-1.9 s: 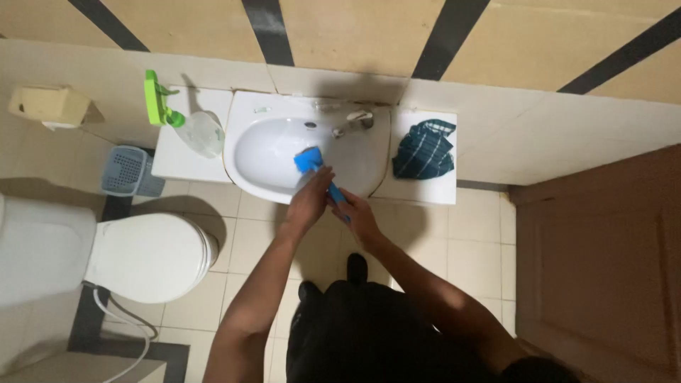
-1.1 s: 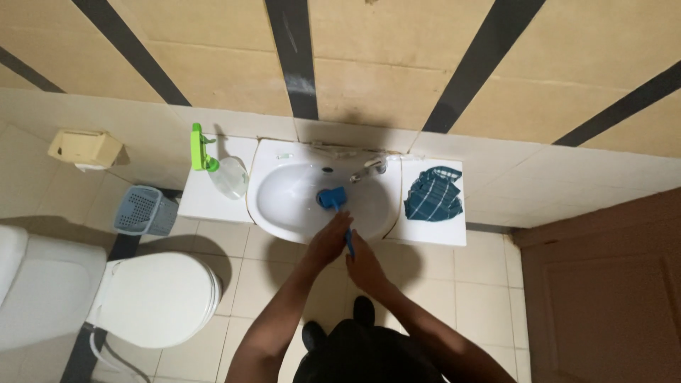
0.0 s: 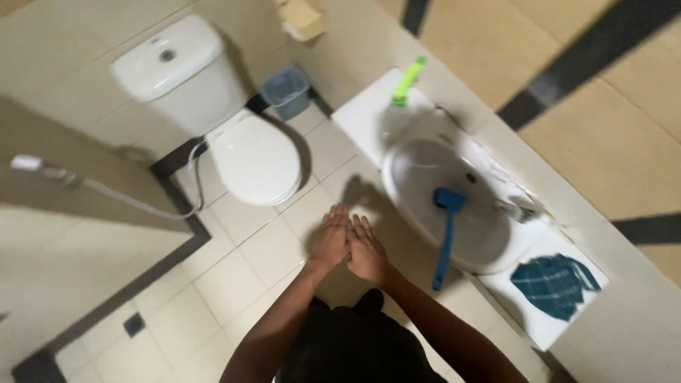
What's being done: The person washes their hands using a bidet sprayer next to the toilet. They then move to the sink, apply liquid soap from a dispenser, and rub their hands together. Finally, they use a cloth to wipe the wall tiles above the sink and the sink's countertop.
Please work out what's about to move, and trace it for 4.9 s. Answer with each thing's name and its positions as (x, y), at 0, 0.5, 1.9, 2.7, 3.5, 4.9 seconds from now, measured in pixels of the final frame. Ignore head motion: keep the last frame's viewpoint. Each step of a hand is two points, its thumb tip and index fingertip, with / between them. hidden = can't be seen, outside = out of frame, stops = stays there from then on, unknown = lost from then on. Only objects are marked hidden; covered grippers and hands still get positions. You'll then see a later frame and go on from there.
white and chrome bidet sprayer with hose: (38, 167) (38, 167) (38, 167) (39, 138) (119, 142) (167, 206)
left hand: (348, 233)/(343, 206) (247, 246)/(232, 221) (111, 164)/(80, 159) (93, 156)/(53, 147) (149, 171)/(133, 149) (182, 220)/(176, 197)
right hand: (352, 253)/(351, 220) (254, 252)/(242, 228) (119, 163)/(96, 150) (93, 156)/(67, 149) (154, 170)/(137, 153) (191, 220)/(180, 201)

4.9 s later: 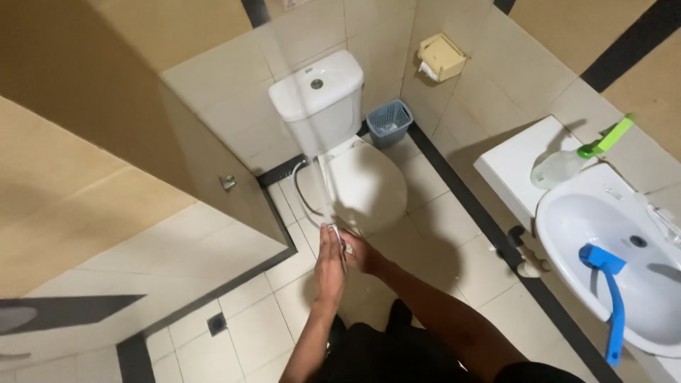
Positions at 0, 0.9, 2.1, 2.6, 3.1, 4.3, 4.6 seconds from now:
white and chrome bidet sprayer with hose: (338, 238) (334, 235) (333, 225) (342, 220) (342, 221) (363, 236) (366, 248)
left hand: (334, 250)/(332, 227) (328, 249)/(328, 225) (326, 239)/(327, 216) (339, 235)/(336, 207) (338, 232)/(335, 211) (362, 243)/(362, 224) (367, 255)/(367, 237)
right hand: (339, 249)/(331, 229) (333, 248)/(327, 234) (330, 238)/(325, 222) (338, 231)/(333, 219) (337, 233)/(333, 225) (357, 246)/(356, 235) (362, 257)/(357, 253)

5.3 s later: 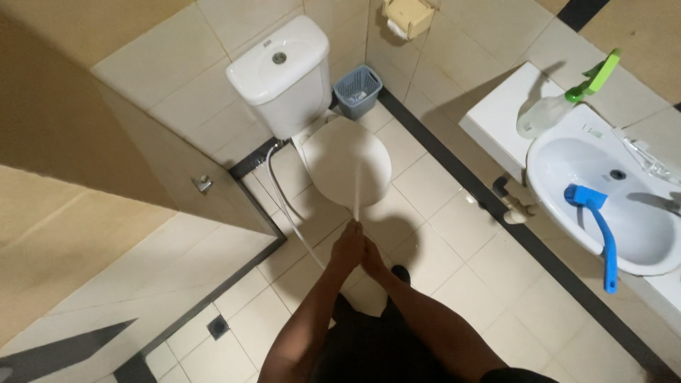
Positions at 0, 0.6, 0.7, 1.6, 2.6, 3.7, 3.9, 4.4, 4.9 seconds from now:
white and chrome bidet sprayer with hose: (360, 232) (346, 242) (341, 246) (370, 241) (339, 229) (310, 209) (308, 204) (337, 192) (313, 200)
left hand: (360, 239)/(357, 222) (348, 248)/(338, 231) (341, 245)/(334, 235) (377, 251)/(371, 235) (342, 235)/(330, 219) (321, 227)/(305, 204) (309, 212)/(296, 195) (329, 189)/(327, 181) (315, 210)/(300, 188)
right hand: (354, 241)/(350, 240) (343, 251)/(341, 248) (339, 254)/(337, 250) (366, 253)/(363, 245) (337, 237)/(334, 234) (311, 222)/(308, 220) (307, 217)/(308, 213) (338, 201)/(333, 193) (311, 216)/(307, 208)

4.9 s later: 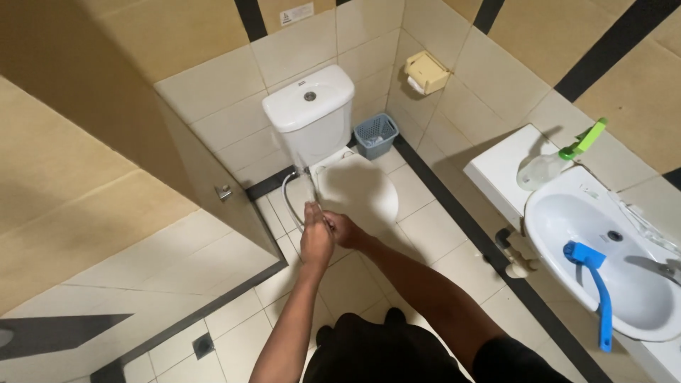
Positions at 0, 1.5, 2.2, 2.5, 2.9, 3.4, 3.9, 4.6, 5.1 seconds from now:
white and chrome bidet sprayer with hose: (321, 214) (313, 202) (346, 196) (334, 206) (331, 219) (350, 214) (321, 223) (349, 216) (350, 212)
left hand: (323, 222)/(312, 202) (312, 209)/(304, 190) (353, 212)/(344, 186) (339, 219)/(331, 196) (331, 227)/(324, 208) (349, 224)/(346, 204) (321, 230)/(313, 212) (349, 226)/(345, 207) (349, 224)/(344, 202)
right hand: (318, 228)/(316, 221) (310, 214)/(305, 196) (342, 214)/(342, 192) (334, 220)/(330, 202) (329, 234)/(325, 224) (347, 227)/(343, 216) (321, 236)/(315, 228) (346, 227)/(343, 220) (347, 224)/(344, 219)

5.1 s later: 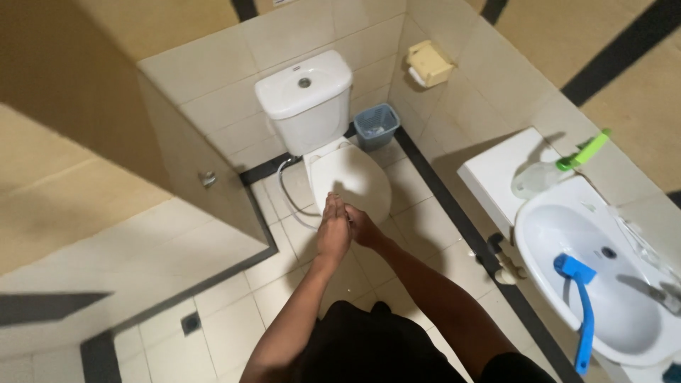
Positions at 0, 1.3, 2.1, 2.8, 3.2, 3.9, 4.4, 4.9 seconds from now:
white and chrome bidet sprayer with hose: (342, 206) (241, 166) (224, 155) (217, 155) (215, 155) (220, 148) (215, 143) (212, 142)
left hand: (340, 218)/(336, 196) (243, 178)/(230, 159) (232, 164)/(214, 153) (228, 163)/(208, 149) (235, 164)/(214, 150) (235, 158)/(217, 146) (231, 154)/(209, 139) (227, 152)/(206, 138)
right hand: (338, 218)/(336, 212) (239, 174)/(235, 163) (227, 152)/(216, 161) (225, 156)/(216, 165) (230, 160)/(221, 163) (228, 143)/(217, 151) (222, 139)/(213, 150) (219, 142)/(211, 148)

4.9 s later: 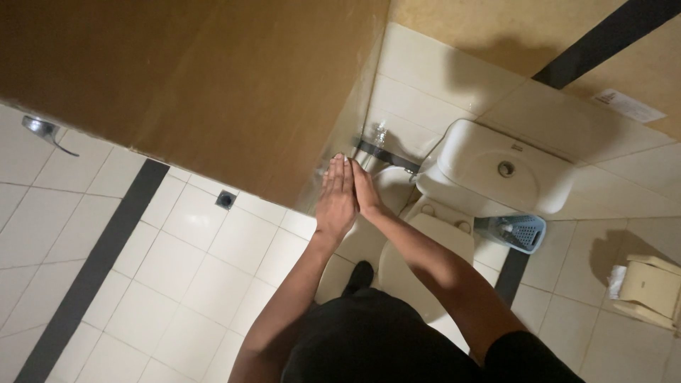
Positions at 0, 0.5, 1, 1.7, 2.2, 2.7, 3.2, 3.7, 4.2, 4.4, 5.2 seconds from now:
left hand: (346, 188)/(343, 159) (346, 186)/(343, 158) (343, 185)/(341, 156) (354, 199)/(359, 170) (348, 204)/(361, 171) (352, 198)/(354, 170) (349, 193)/(349, 165) (349, 189)/(351, 160) (347, 192)/(352, 162) (351, 191)/(351, 161) (356, 191)/(356, 159)
right hand: (351, 165)/(341, 157) (354, 161)/(339, 155) (352, 161)/(340, 153) (367, 170)/(354, 163) (360, 174)/(355, 163) (357, 171)/(351, 162) (357, 166)/(347, 157) (362, 158)/(351, 154) (351, 166)/(346, 156) (353, 162)/(344, 155) (367, 155)/(354, 150)

